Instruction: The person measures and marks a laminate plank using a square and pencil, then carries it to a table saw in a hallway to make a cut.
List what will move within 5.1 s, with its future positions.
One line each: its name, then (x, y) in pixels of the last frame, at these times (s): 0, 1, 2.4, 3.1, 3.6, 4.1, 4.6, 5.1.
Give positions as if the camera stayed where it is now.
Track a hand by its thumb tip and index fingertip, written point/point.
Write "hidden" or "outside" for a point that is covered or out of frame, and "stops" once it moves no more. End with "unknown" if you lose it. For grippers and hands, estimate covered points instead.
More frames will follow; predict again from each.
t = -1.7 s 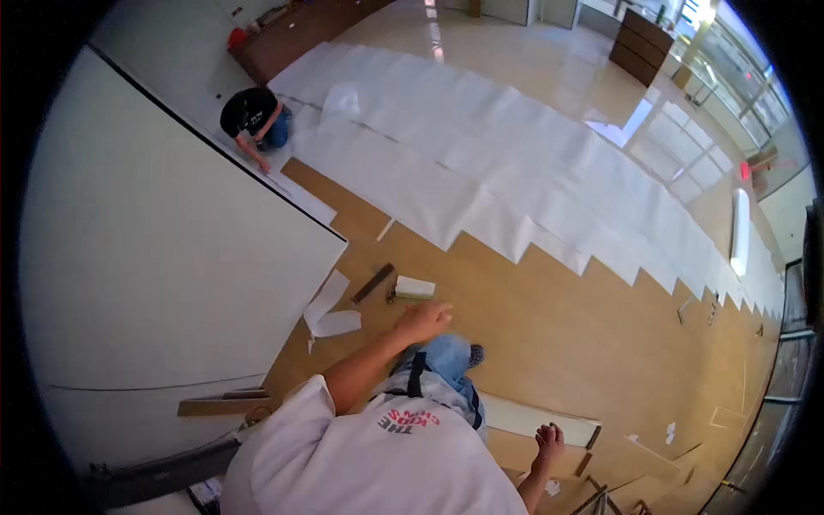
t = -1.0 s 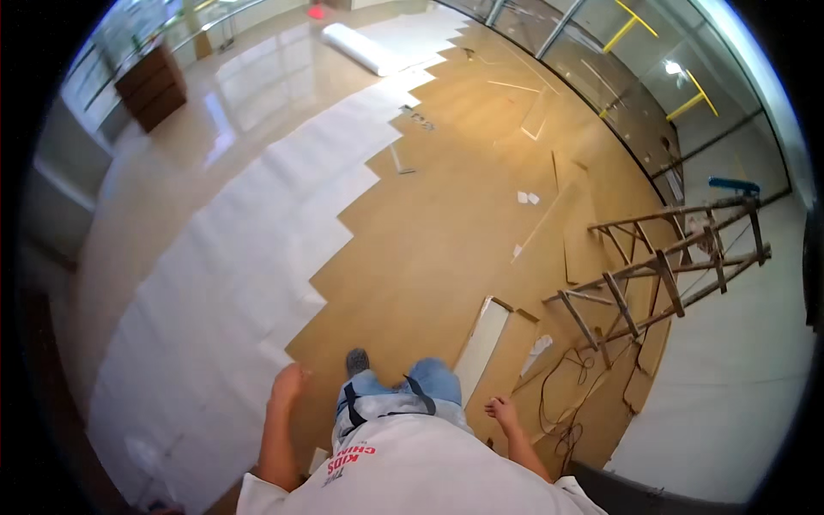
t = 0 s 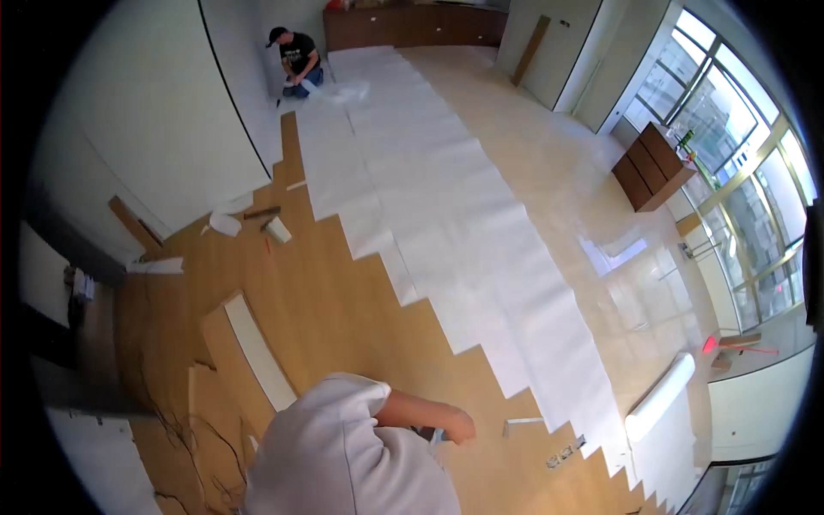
left hand: (455, 441)/(458, 440) (465, 512)/(461, 507) (588, 473)/(576, 481) (561, 472)/(556, 475) (589, 468)/(585, 470) (613, 422)/(614, 417) (634, 420)/(642, 415) (632, 412)/(633, 410)
right hand: (495, 482)/(492, 482) outside outside outside outside (617, 462)/(614, 464) (591, 468)/(589, 473) (590, 469)/(589, 473)

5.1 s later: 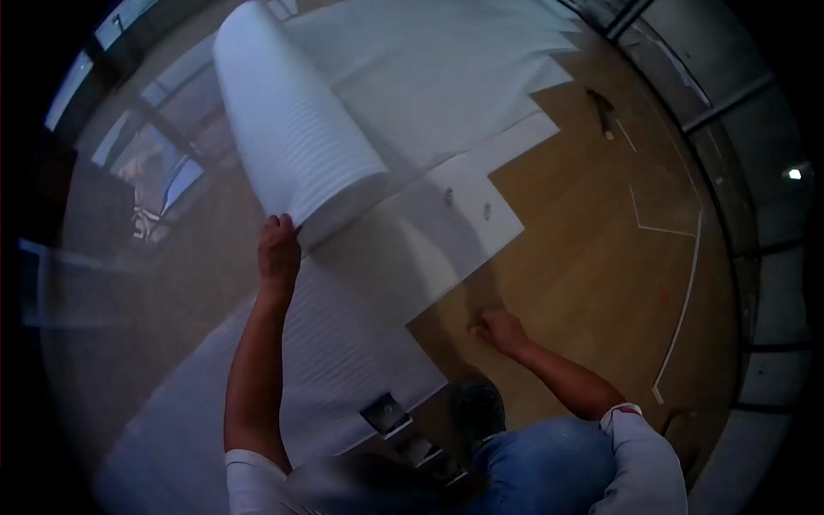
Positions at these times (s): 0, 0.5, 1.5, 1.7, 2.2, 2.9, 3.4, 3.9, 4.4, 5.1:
white foam underlay roll: (294, 122) (214, 171) (161, 250) (157, 250) (130, 210) stops
red pencil: (664, 296) (664, 296) (664, 296) (664, 296) (664, 296) (664, 296) (664, 296) (664, 296) (664, 296) (663, 359)
left hand: (296, 228)/(289, 226) (265, 278)/(274, 293) (170, 335)/(172, 333) (162, 341)/(163, 338) (191, 414)/(192, 421) (244, 364)/(239, 349) (251, 341)/(248, 328) (286, 380)/(282, 367) (502, 339)/(502, 321) (540, 389)/(555, 342)
right hand: (476, 330)/(487, 325) (477, 329)/(490, 326) (485, 325)/(498, 321) (486, 324)/(499, 320) (489, 324)/(501, 320) (478, 372)/(477, 368) (555, 477)/(546, 477) (582, 420)/(573, 421) (642, 312)/(643, 308) (643, 365)/(646, 364)

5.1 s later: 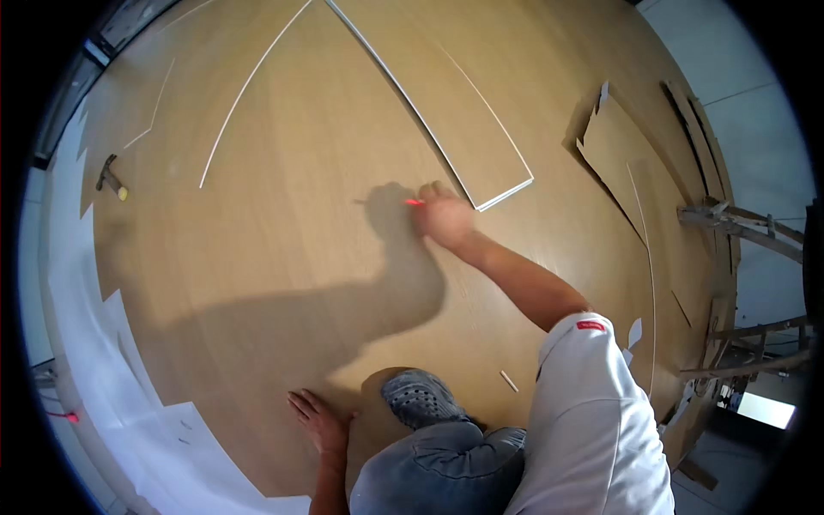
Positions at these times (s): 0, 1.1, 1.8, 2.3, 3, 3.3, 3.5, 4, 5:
red pencil: (417, 202) (458, 264) (358, 318) (291, 350) outside outside outside outside outside
wood-look laminate plank: (435, 93) (372, 121) (279, 335) (244, 469) outside outside outside outside outside
left hand: (358, 412)/(305, 388) (330, 369)/(310, 358) (261, 477)/(258, 464) outside outside outside outside outside outside
right hand: (432, 206)/(437, 196) (458, 271)/(457, 266) (353, 255)/(345, 267) (250, 312)/(238, 304) outside outside outside/(267, 513) outside (314, 491)/(327, 489)

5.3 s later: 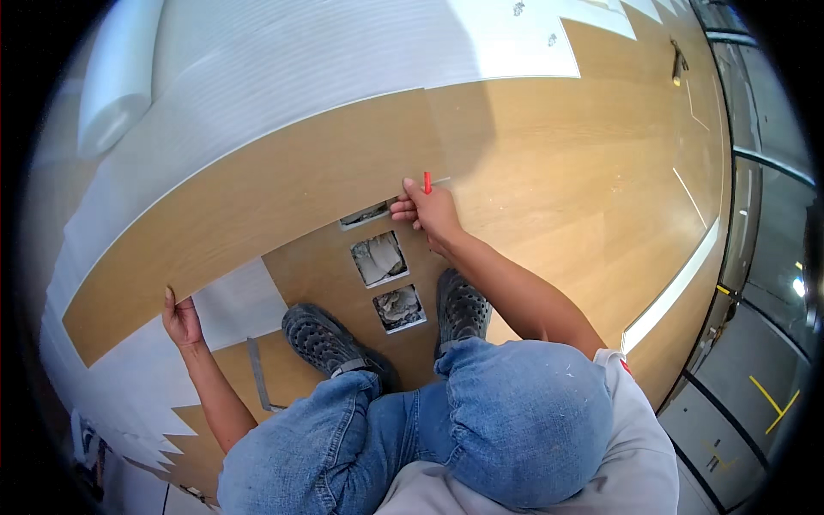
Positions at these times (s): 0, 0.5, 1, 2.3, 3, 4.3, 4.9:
red pencil: (426, 188) (431, 186) (430, 180) (428, 192) (427, 145) (399, 241) (350, 241)
wood-look laminate plank: (257, 200) (253, 201) (257, 200) (280, 188) (265, 193) (260, 197) (260, 197)
metal try square: (259, 377) (259, 377) (259, 377) (259, 377) (259, 377) (259, 377) (260, 313)
left hand: (165, 292)/(161, 275) (170, 290)/(167, 274) (186, 274)/(190, 266) (341, 241)/(337, 204) (338, 242)/(331, 205) (281, 401)/(282, 411) (217, 300)/(206, 291)
right hand: (406, 180)/(401, 199) (410, 179)/(406, 199) (409, 177)/(412, 200) (419, 189)/(426, 205) (433, 141)/(426, 110) (384, 235)/(367, 214) (351, 253)/(348, 226)

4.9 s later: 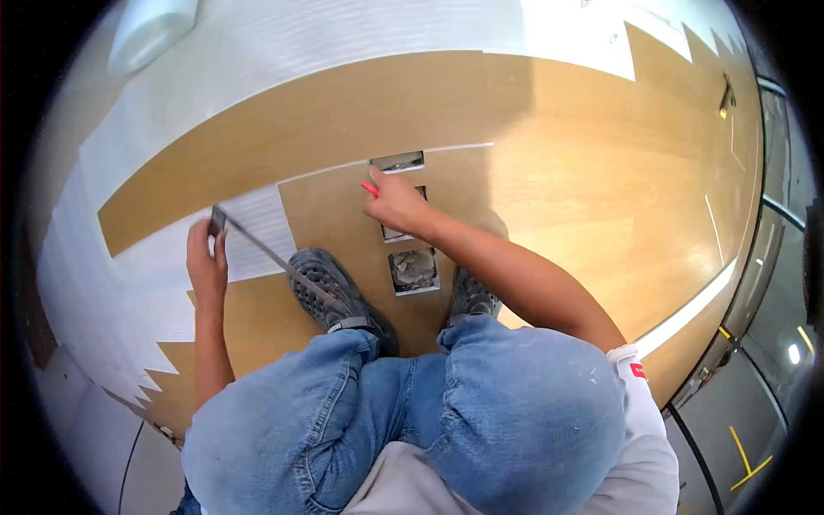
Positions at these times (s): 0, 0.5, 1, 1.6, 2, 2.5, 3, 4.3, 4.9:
red pencil: (373, 192) (384, 199) (388, 203) (382, 207) (371, 215) (397, 149) (376, 141) (452, 198) (443, 196)
metal try square: (264, 250) (336, 144) (336, 110) (337, 109) (337, 107) (329, 110) (330, 111) (386, 108) (402, 104)
left hand: (221, 232)/(212, 220) (306, 101)/(311, 84) (307, 74)/(311, 56) (307, 73)/(312, 56) (339, 92)/(315, 56) (351, 113)/(312, 56) (352, 112)/(313, 56) (390, 103)/(352, 46) (401, 99)/(364, 45)
right hand: (373, 204)/(374, 177) (377, 208)/(377, 165) (382, 206)/(377, 171) (376, 214)/(377, 172) (373, 216)/(377, 173) (391, 133)/(388, 130) (371, 144)/(371, 127) (448, 203)/(446, 185) (440, 203)/(440, 182)

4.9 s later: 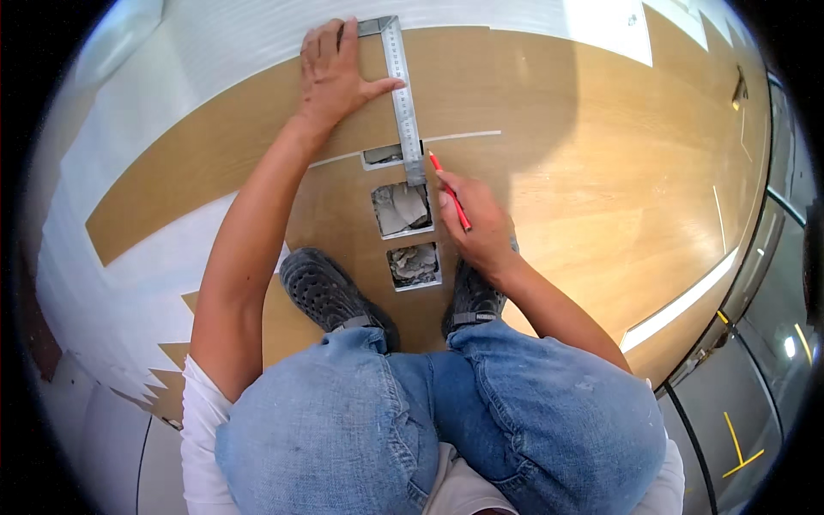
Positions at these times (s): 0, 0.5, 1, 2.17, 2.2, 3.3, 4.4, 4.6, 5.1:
red pencil: (449, 192) (448, 190) (442, 181) (516, 135) (517, 136) (536, 114) (513, 129) (516, 134) (461, 185)
wood-look laminate plank: (290, 113) (290, 113) (290, 113) (290, 113) (290, 113) (270, 123) (252, 126) (253, 120) (235, 72)
metal try square: (403, 94) (406, 92) (406, 93) (343, 106) (348, 107) (539, 77) (519, 86) (528, 97) (441, 152)
left hand: (400, 80)/(357, 21) (404, 82)/(359, 20) (404, 82)/(360, 18) (267, 83)/(264, 69) (269, 88)/(265, 76) (163, 211)/(177, 214) (118, 249)/(120, 230) (103, 257)/(104, 239) (137, 186)/(131, 180)
right hand: (446, 199)/(446, 176) (445, 194)/(442, 173) (438, 189)/(437, 164) (499, 137)/(497, 120) (497, 137)/(494, 121) (509, 125)/(526, 108) (486, 145)/(498, 134) (489, 139)/(498, 129) (435, 210)/(454, 186)

